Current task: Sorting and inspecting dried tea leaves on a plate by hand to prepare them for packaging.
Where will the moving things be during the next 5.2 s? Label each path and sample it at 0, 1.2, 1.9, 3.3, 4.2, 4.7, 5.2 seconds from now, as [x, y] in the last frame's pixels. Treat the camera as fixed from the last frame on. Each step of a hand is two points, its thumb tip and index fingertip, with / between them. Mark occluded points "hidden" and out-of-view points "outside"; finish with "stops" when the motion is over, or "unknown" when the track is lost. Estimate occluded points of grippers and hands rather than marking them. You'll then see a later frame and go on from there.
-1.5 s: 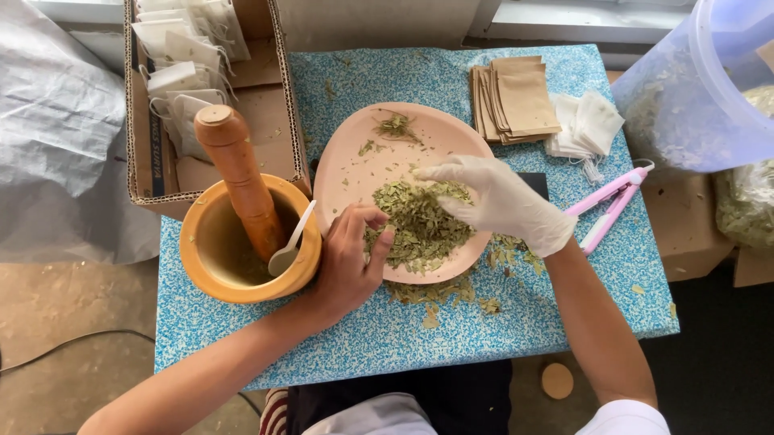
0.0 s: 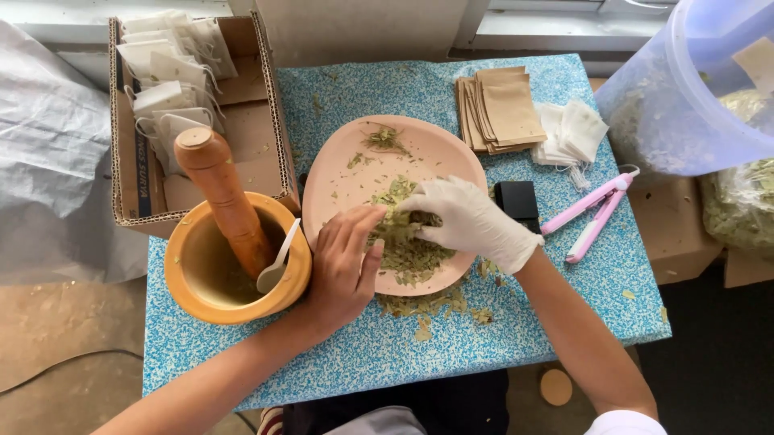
left hand: [379, 245]/[385, 211] [404, 256]/[397, 221] [404, 256]/[397, 221] [392, 240]/[392, 223] [386, 235]/[382, 238] [379, 232]/[378, 238] [374, 231]/[373, 238]
right hand: [414, 233]/[401, 209] [425, 209]/[411, 205] [432, 217]/[430, 210] [395, 230]/[397, 226] [390, 234]/[392, 237] [388, 234]/[393, 232] [389, 229]/[388, 227]

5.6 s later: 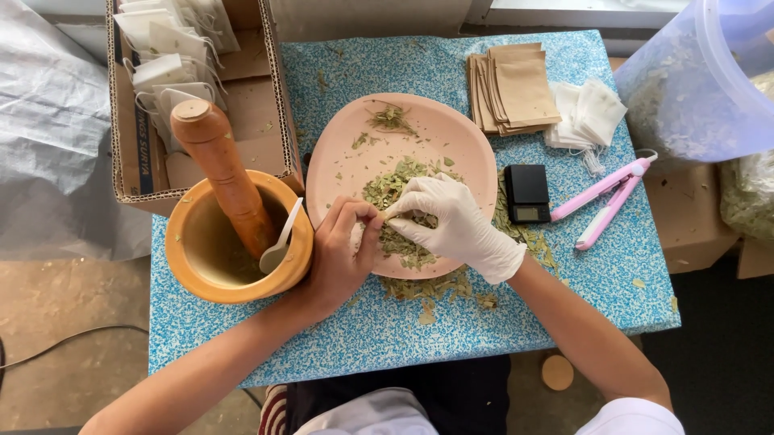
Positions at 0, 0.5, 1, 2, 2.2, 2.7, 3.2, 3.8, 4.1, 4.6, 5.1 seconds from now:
pile of dried green tea leaves: [405, 213] [405, 213] [407, 215] [418, 212] [414, 212] [412, 214] [411, 210] [419, 199] [418, 199] [412, 204] [412, 204]
left hand: [378, 214]/[376, 222] [377, 214]/[375, 221] [380, 216]/[388, 196] [395, 231]/[392, 202] [406, 239]/[394, 204] [376, 225]/[395, 206] [378, 221]/[398, 194] [372, 232]/[388, 181] [381, 227]/[388, 181] [394, 224]/[391, 211] [385, 215]/[388, 218]
right hand: [388, 218]/[387, 215] [397, 211]/[388, 202] [411, 199]/[401, 193] [450, 249]/[435, 191] [442, 218]/[424, 198] [422, 230]/[399, 182] [427, 196]/[412, 174] [389, 225]/[374, 220] [395, 216]/[393, 213] [399, 213]/[395, 210] [404, 204]/[395, 198]

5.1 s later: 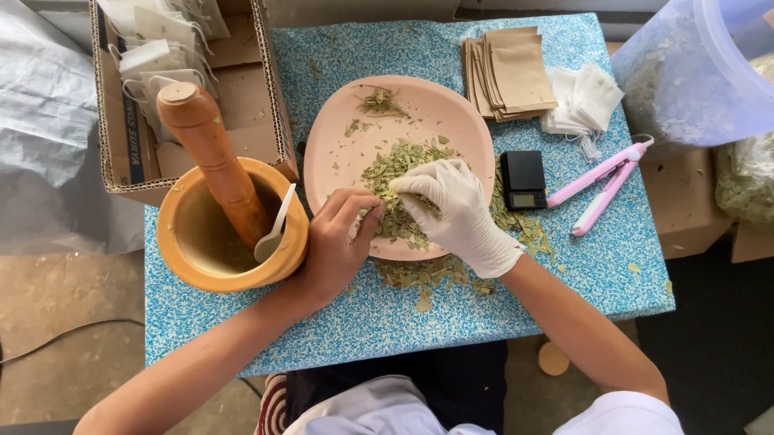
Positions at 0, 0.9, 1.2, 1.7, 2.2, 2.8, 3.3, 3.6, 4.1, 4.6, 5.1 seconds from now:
left hand: [380, 203]/[383, 206] [389, 208]/[386, 199] [389, 209]/[387, 203] [383, 205]/[389, 201] [387, 210]/[399, 194] [393, 217]/[393, 191] [388, 215]/[383, 175] [380, 217]/[370, 172] [387, 212]/[375, 176] [395, 212]/[382, 203] [379, 201]/[375, 208]
right hand: [399, 191]/[390, 185] [396, 197]/[393, 196] [392, 202]/[389, 203] [394, 201]/[391, 198] [414, 197]/[402, 176] [438, 170]/[419, 152] [412, 186]/[408, 168] [405, 169]/[383, 164] [403, 178]/[396, 177] [389, 189]/[389, 189] [383, 199]/[385, 199]

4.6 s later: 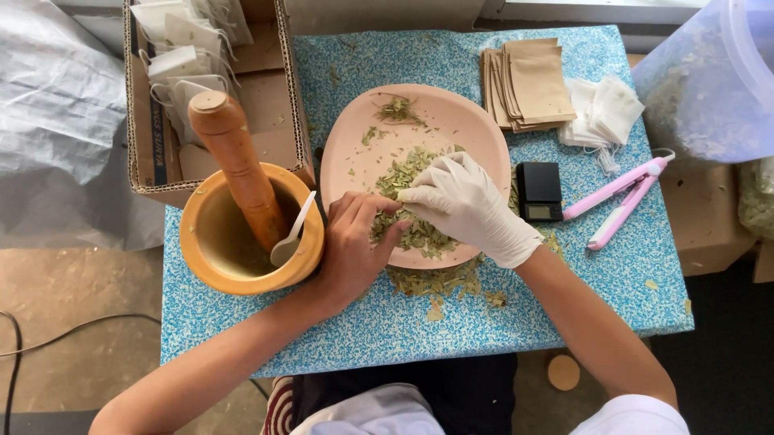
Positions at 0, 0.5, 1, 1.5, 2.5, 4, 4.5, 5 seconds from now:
left hand: [409, 221]/[397, 211] [394, 209]/[391, 216] [400, 217]/[389, 204] [394, 219]/[395, 206] [370, 221]/[393, 183] [384, 221]/[393, 186] [389, 214]/[392, 190] [388, 210]/[384, 215]
right hand: [404, 198]/[404, 198] [398, 207]/[400, 207] [421, 150]/[419, 151] [435, 108]/[431, 105] [426, 185]/[416, 179] [407, 215]/[406, 206] [401, 203]/[404, 200] [395, 205]/[398, 204]

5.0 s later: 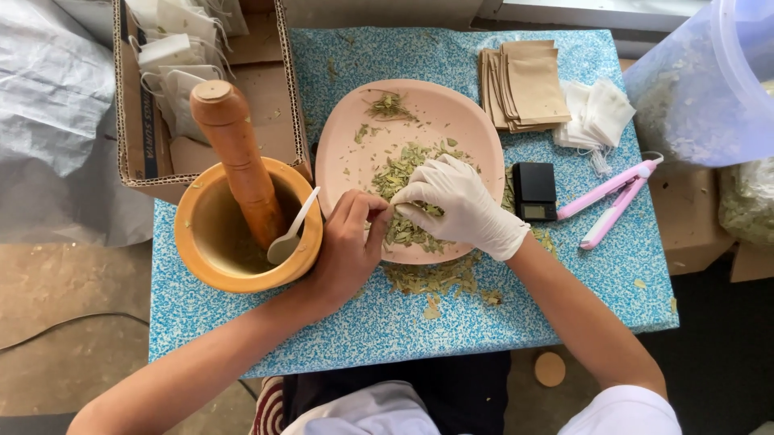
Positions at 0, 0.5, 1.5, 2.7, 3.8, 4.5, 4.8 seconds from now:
pile of dried green tea leaves: [417, 198] [417, 198] [417, 198] [430, 194] [424, 195] [433, 195] [433, 195]
left hand: [389, 208]/[385, 213] [382, 205]/[384, 212] [414, 228]/[405, 192] [402, 221]/[404, 200] stops
right hand: [395, 203]/[398, 202] [397, 199]/[392, 195] [417, 96]/[414, 89] [452, 211]/[452, 186] [429, 212]/[434, 197] [437, 133]/[435, 131] [411, 110]/[412, 94]

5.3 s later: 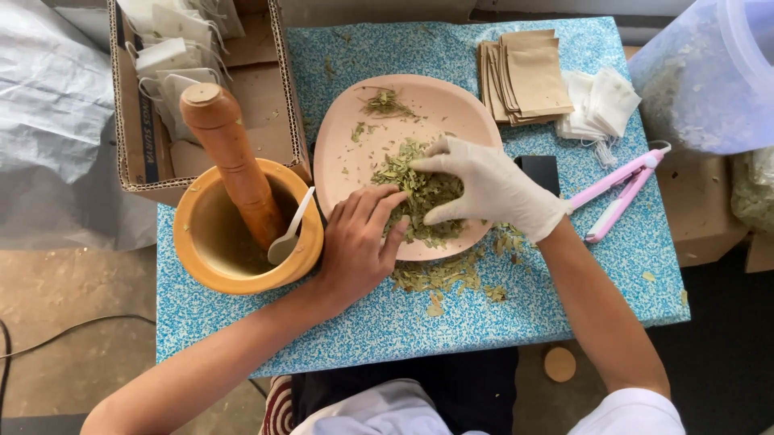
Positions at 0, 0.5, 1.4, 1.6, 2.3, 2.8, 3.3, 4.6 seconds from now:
left hand: [406, 221]/[407, 197] [400, 216]/[405, 190] [394, 214]/[396, 186] [392, 213]/[395, 181] [381, 213]/[381, 170] [384, 213]/[383, 171] [386, 211]/[390, 178] [399, 211]/[394, 216]
right hand: [423, 222]/[416, 166] [441, 177]/[422, 164] [421, 191]/[403, 182] [435, 171]/[419, 159] [425, 186]/[404, 168] [449, 218]/[439, 220] [430, 223]/[438, 220] [409, 208]/[401, 202]

